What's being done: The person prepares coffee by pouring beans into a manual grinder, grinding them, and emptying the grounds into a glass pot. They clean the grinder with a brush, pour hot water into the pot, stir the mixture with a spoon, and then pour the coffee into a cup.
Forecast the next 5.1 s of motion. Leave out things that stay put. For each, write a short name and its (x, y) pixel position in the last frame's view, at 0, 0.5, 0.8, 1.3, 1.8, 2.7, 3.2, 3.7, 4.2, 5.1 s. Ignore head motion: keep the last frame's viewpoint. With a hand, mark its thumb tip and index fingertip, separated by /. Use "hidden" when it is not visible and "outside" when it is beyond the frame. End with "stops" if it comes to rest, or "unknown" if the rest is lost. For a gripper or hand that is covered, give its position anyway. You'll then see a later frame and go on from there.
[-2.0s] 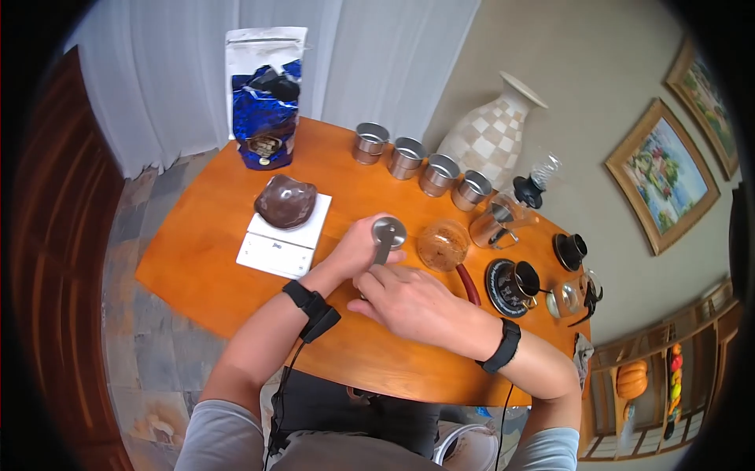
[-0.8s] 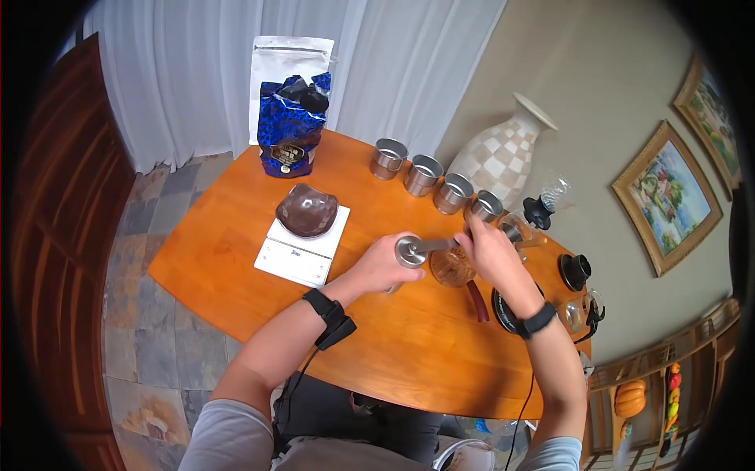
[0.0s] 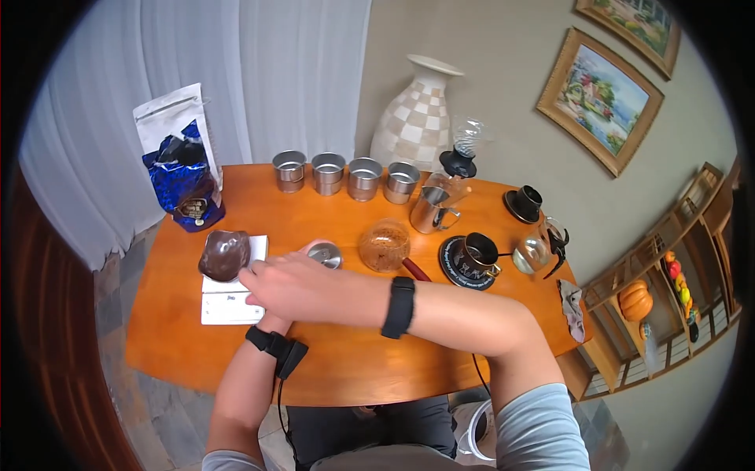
stainless steel manual coffee grinder: (323, 261) (329, 270) (331, 271) (328, 265) (327, 269) (323, 263) (329, 266) (324, 268) (338, 278) (316, 262)
left hand: (342, 276)/(336, 256) (351, 285)/(344, 263) (351, 283)/(344, 264) (347, 272)/(337, 256) (349, 280)/(343, 261) (349, 280)/(338, 253) (347, 277)/(337, 261) (349, 278)/(340, 258) (358, 293)/(350, 275) (342, 273)/(332, 255)
right hand: (254, 303)/(260, 284) (300, 207)/(311, 196) (367, 223)/(380, 215) (318, 339)/(325, 318) (281, 218)/(292, 204) (271, 318)/(278, 300) (339, 210)/(352, 198) (336, 343)/(336, 322) (299, 225)/(310, 213) (294, 329)/(293, 312)

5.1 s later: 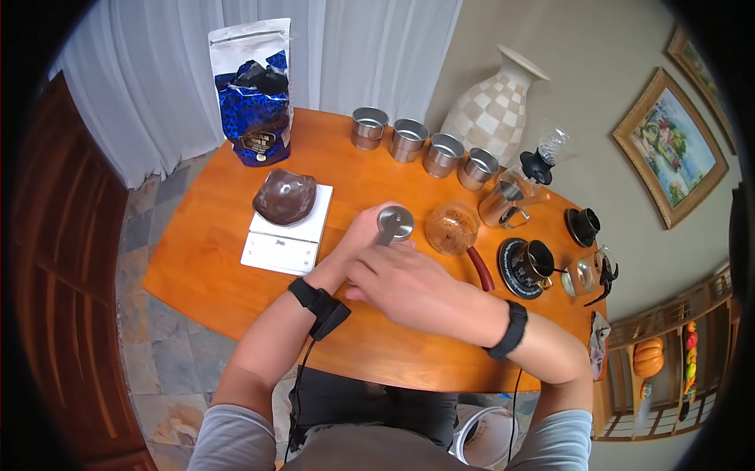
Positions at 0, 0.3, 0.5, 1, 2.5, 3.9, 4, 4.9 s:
stainless steel manual coffee grinder: (392, 228) (397, 236) (400, 241) (394, 235) (395, 237) (410, 248) (410, 247) (401, 254)
left hand: (411, 245)/(405, 224) (415, 256)/(410, 233) (420, 259)/(417, 235) (416, 253)/(409, 231) (417, 255)/(410, 233) (418, 276)/(414, 231) (441, 307)/(438, 281) (373, 200)/(357, 194)
right hand: (354, 295)/(358, 275) (322, 232)/(327, 215) (360, 182)/(368, 170) (461, 246)/(471, 235) (458, 267)/(471, 256) (394, 267)/(408, 233) (394, 265)/(409, 235) (389, 278)/(404, 246)

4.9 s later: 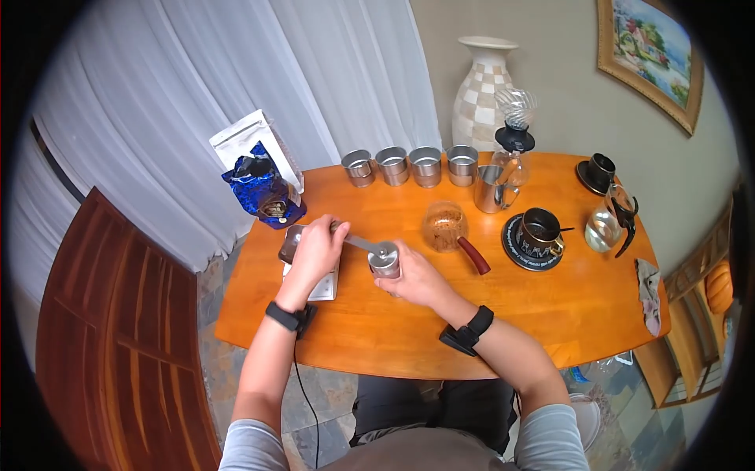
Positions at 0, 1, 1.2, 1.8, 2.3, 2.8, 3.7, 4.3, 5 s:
stainless steel manual coffee grinder: (385, 261) (389, 250) (405, 269) (390, 255) (377, 254) (365, 251) (378, 250) (355, 242) (378, 246)
left hand: (346, 226)/(338, 226) (437, 303)/(441, 282) (416, 305)/(417, 246) (402, 277)/(408, 239) (401, 267)/(395, 247) (397, 257)/(393, 243) (393, 259)/(386, 243) (382, 253)/(380, 239) (389, 258)/(381, 242)
right hand: (377, 283)/(385, 254) (383, 280)/(383, 257) (379, 277)/(381, 255) (391, 287)/(400, 250) (416, 297)/(413, 264) (336, 301)/(331, 285) (411, 222)/(422, 215) (325, 298)/(325, 279) (385, 195)/(396, 187)

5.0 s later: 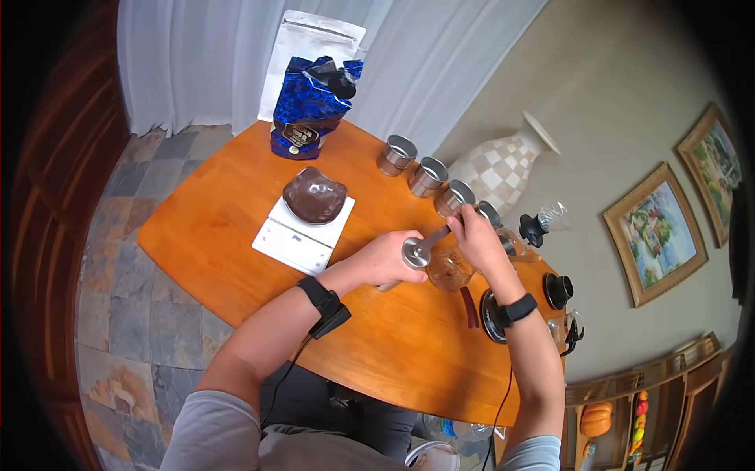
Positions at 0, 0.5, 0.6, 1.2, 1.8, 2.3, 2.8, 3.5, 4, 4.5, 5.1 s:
right hand: (448, 218)/(458, 216) (435, 251)/(444, 238) (436, 251)/(446, 241) (437, 253)/(450, 246) (423, 323)/(434, 308) (351, 211)/(367, 204) (459, 234)/(468, 236) (342, 236)/(353, 223) (346, 234)/(360, 221) (441, 220)/(453, 221) (373, 309)/(383, 293)

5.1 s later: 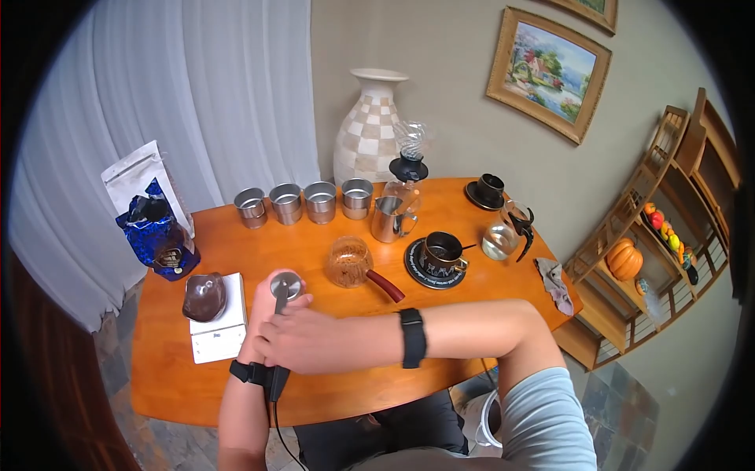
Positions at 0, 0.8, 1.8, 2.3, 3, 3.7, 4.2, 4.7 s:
stainless steel manual coffee grinder: (287, 291) (291, 294) (293, 293) (282, 292) (288, 309) (286, 293) (279, 289) (290, 291)
right hand: (271, 359)/(269, 341) (324, 252)/(335, 242) (266, 240)/(273, 231) (335, 322)/(335, 305) (222, 283)/(227, 269) (340, 293)/(346, 279) (235, 338)/(232, 321) (278, 237)/(289, 226)

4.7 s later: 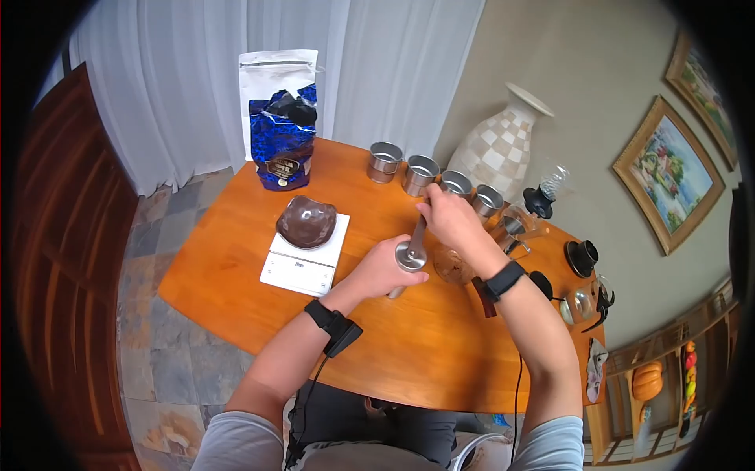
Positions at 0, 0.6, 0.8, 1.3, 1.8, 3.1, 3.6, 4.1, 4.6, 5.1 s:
right hand: (419, 206)/(433, 201) (437, 263)/(448, 250) (433, 268)/(445, 264) (442, 289)/(429, 253) (421, 325)/(416, 286) (453, 297)/(456, 280) (342, 261)/(343, 249) (438, 219)/(446, 213) (414, 325)/(419, 307) (362, 209)/(370, 201)

